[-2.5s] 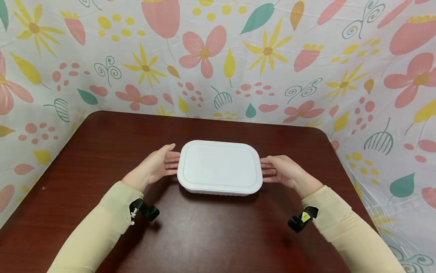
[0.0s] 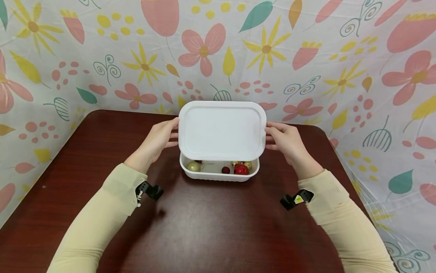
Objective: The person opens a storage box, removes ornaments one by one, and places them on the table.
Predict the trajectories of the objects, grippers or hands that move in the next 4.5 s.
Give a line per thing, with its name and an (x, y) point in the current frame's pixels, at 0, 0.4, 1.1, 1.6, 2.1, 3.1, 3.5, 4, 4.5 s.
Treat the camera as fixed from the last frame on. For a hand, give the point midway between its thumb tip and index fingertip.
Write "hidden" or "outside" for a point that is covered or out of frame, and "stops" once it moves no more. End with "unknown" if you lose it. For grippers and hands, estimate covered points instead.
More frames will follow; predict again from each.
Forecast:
white box lid: (222, 131) (222, 128) (216, 131) (208, 136) (198, 139) (170, 145) (158, 148) (144, 151) (133, 156)
left hand: (186, 119) (184, 119) (179, 122) (170, 125) (160, 128) (135, 133) (124, 137) (112, 141) (102, 146)
right hand: (272, 124) (272, 124) (268, 126) (257, 128) (246, 131) (220, 139) (207, 144) (189, 151) (171, 159)

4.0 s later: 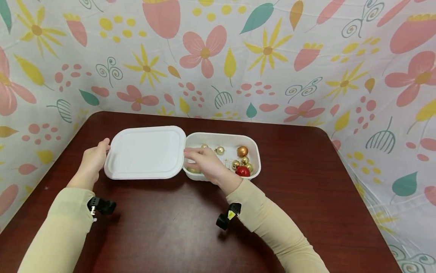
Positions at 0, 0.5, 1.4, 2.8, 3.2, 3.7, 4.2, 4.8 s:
white box lid: (146, 152) (135, 158) (134, 168) (129, 167) stops
large shiny red ornament: (243, 171) (243, 171) (243, 171) (243, 171) (243, 171) (240, 169) (241, 165) (253, 154)
left hand: (114, 142) (104, 147) unknown
right hand: (190, 152) (173, 161) (167, 174) (239, 158) (245, 166) (246, 173) (246, 166) (260, 153)

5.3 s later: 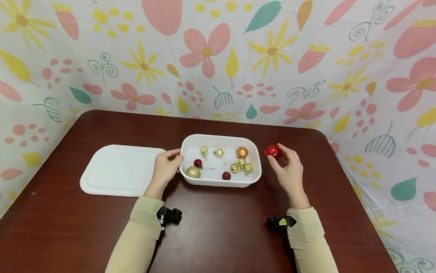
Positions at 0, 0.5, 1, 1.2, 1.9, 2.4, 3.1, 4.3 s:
large shiny red ornament: (272, 152) (273, 158) (273, 162) (273, 162) (272, 153) stops
right hand: (280, 151) (281, 158) (280, 162) (281, 162) (279, 160) (280, 159) (259, 159) (239, 168)

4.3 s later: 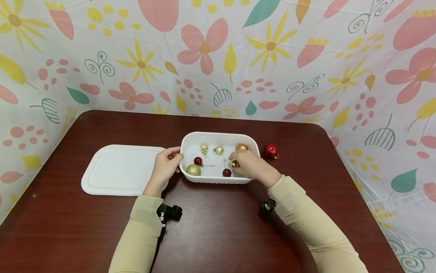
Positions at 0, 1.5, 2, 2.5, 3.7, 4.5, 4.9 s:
small shiny gold ornament: (234, 163) (259, 157) (277, 159) (282, 162) (276, 163) stops
right hand: (239, 165) (265, 158) (284, 159) (290, 161) (287, 161) (272, 158) (258, 159)

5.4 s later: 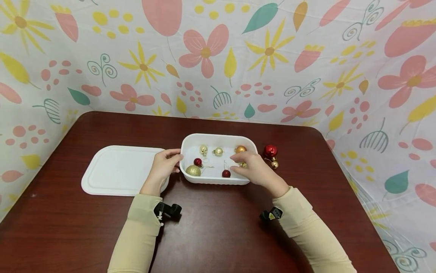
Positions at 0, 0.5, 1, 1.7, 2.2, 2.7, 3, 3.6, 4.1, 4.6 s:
small dark red ornament: (226, 174) (226, 174) (226, 173) (231, 166) (240, 161) (253, 160) (264, 160) (280, 160) (285, 163) (285, 167)
right hand: (238, 163) (231, 169) (231, 174) (236, 167) (246, 161) (260, 160) (270, 160) (287, 159) (292, 162) (292, 166)

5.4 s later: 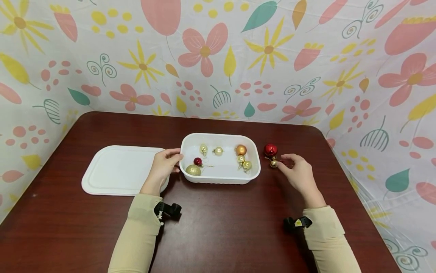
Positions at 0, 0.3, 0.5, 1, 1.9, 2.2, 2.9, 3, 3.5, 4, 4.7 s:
large glittery gold ornament: (193, 171) (193, 171) (193, 171) (193, 171) (193, 171) (193, 171) (193, 171) (193, 171) (192, 170) (193, 168) (216, 159)
right hand: (287, 160) (276, 158) (268, 158) (247, 160) (229, 176) (227, 178) (216, 171) (212, 171) (200, 170) (201, 167) (225, 160)

